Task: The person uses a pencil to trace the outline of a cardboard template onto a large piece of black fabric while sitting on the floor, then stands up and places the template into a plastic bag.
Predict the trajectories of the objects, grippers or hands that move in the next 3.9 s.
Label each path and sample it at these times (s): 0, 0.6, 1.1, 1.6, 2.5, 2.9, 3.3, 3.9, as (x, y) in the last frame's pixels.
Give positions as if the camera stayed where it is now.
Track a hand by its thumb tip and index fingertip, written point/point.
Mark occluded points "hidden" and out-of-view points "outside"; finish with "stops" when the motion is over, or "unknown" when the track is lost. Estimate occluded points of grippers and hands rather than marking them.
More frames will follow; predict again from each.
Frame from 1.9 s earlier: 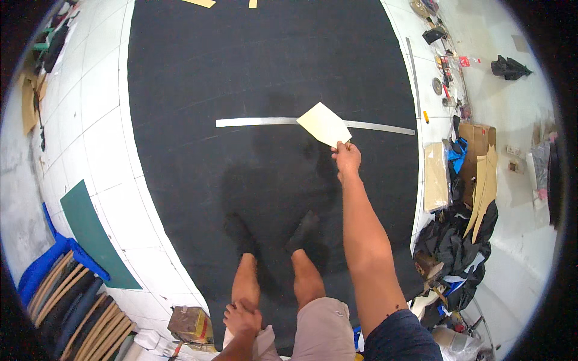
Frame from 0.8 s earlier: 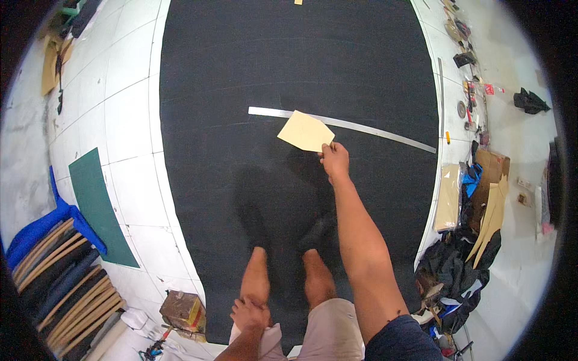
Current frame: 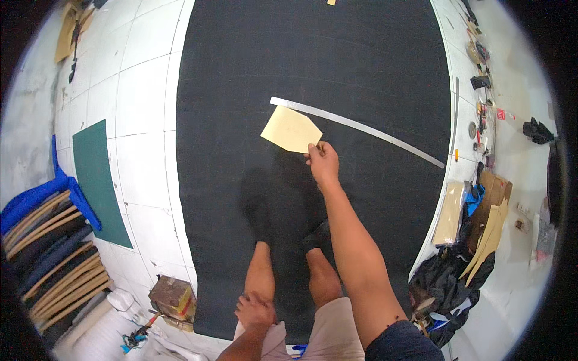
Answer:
tapered cardboard template: (291, 130) (258, 126) (232, 130) (239, 172) (482, 115) (496, 91) hidden hidden
short pencil: (307, 156) (279, 152) (256, 154) hidden hidden hidden hidden hidden
left hand: (265, 302)/(250, 295) (268, 303)/(253, 296) (268, 303)/(251, 296) (255, 297)/(242, 293) (295, 253)/(269, 239) (378, 191)/(350, 185) (427, 77)/(407, 72) outside
right hand: (310, 145)/(310, 146) (280, 141)/(282, 142) (257, 142)/(260, 143) (260, 180)/(265, 180) (481, 137)/(478, 138) (498, 111)/(496, 112) (517, 57)/(515, 58) unknown

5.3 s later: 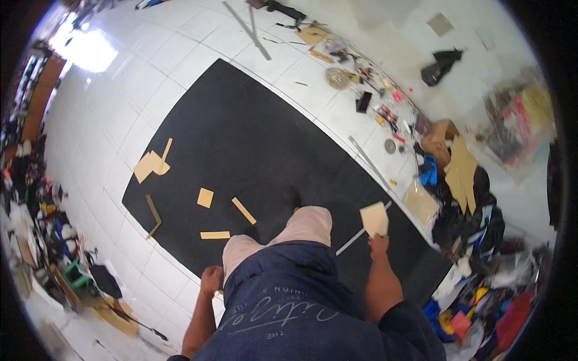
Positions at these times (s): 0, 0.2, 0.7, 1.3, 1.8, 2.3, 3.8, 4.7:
tapered cardboard template: (375, 219) (372, 267) (336, 302) (302, 335) (295, 349) (322, 360) (414, 260) (443, 248)
clear plastic bag of cardboard patterns: (420, 202) (420, 202) (420, 202) (420, 202) (420, 202) (420, 202) (420, 202) (438, 233)
left hand: (220, 269)/(219, 269) (189, 256)/(189, 256) (209, 287)/(208, 285) (188, 295)/(187, 294) (197, 295)/(195, 297) (282, 319)/(277, 315) (424, 229)/(417, 224) (435, 242)/(429, 241)
right hand: (375, 233)/(374, 231) (368, 279)/(369, 277) (333, 315)/(336, 310) (298, 345)/(300, 344) (293, 356)/(293, 357) outside (417, 269)/(413, 270) (447, 258)/(448, 259)

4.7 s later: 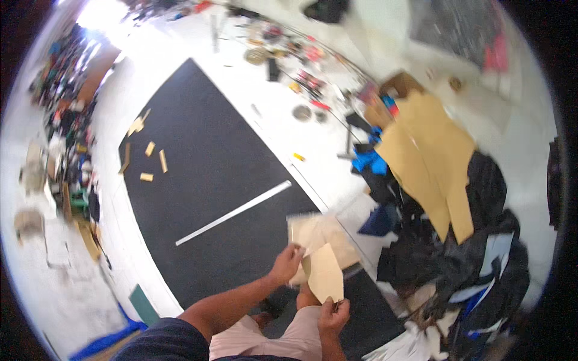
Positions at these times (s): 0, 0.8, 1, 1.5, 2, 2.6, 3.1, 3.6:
tapered cardboard template: (323, 273) (162, 323) (152, 324) hidden hidden hidden hidden hidden
clear plastic bag of cardboard patterns: (321, 240) (159, 312) (147, 307) (109, 297) (92, 283) (84, 259) (77, 214) (71, 186)
short pencil: hidden hidden hidden (105, 240) (159, 256) (90, 214) (112, 250) (90, 192)
left hand: (302, 251)/(299, 248) (159, 318)/(167, 318) (146, 320)/(155, 320) (111, 307)/(114, 305) (88, 287)/(90, 289) (73, 263)/(78, 264) (67, 213)/(71, 213) (62, 187)/(64, 188)
right hand: (328, 300)/(332, 303) (162, 328)/(168, 318) (145, 318)/(150, 310) (103, 242)/(109, 240) (155, 259)/(163, 255) (88, 217)/(93, 216) (110, 249)/(114, 254) (89, 196)/(92, 194)

